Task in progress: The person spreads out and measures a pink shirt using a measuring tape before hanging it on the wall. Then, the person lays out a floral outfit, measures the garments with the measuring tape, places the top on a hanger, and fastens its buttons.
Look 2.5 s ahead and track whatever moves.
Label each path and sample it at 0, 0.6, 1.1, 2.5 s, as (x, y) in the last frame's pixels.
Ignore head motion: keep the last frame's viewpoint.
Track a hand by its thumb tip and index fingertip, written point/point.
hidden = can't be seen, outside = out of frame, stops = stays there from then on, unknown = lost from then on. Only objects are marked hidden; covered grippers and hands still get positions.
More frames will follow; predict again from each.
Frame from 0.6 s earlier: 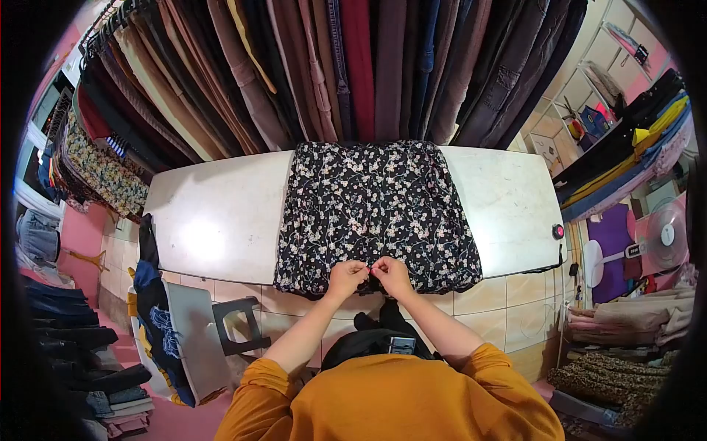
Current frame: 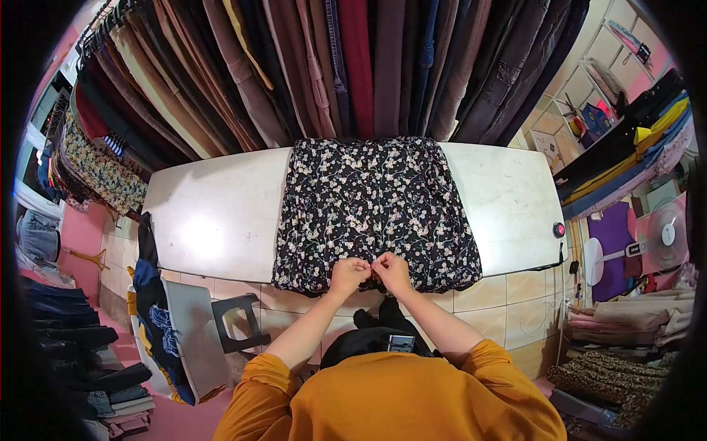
left hand: (369, 270)/(367, 268) (368, 244)/(367, 245) (378, 283)/(371, 274) (364, 279)/(363, 275)
right hand: (374, 263)/(377, 265) (377, 270)/(382, 258) (386, 276)/(389, 273) (393, 275)/(389, 271)

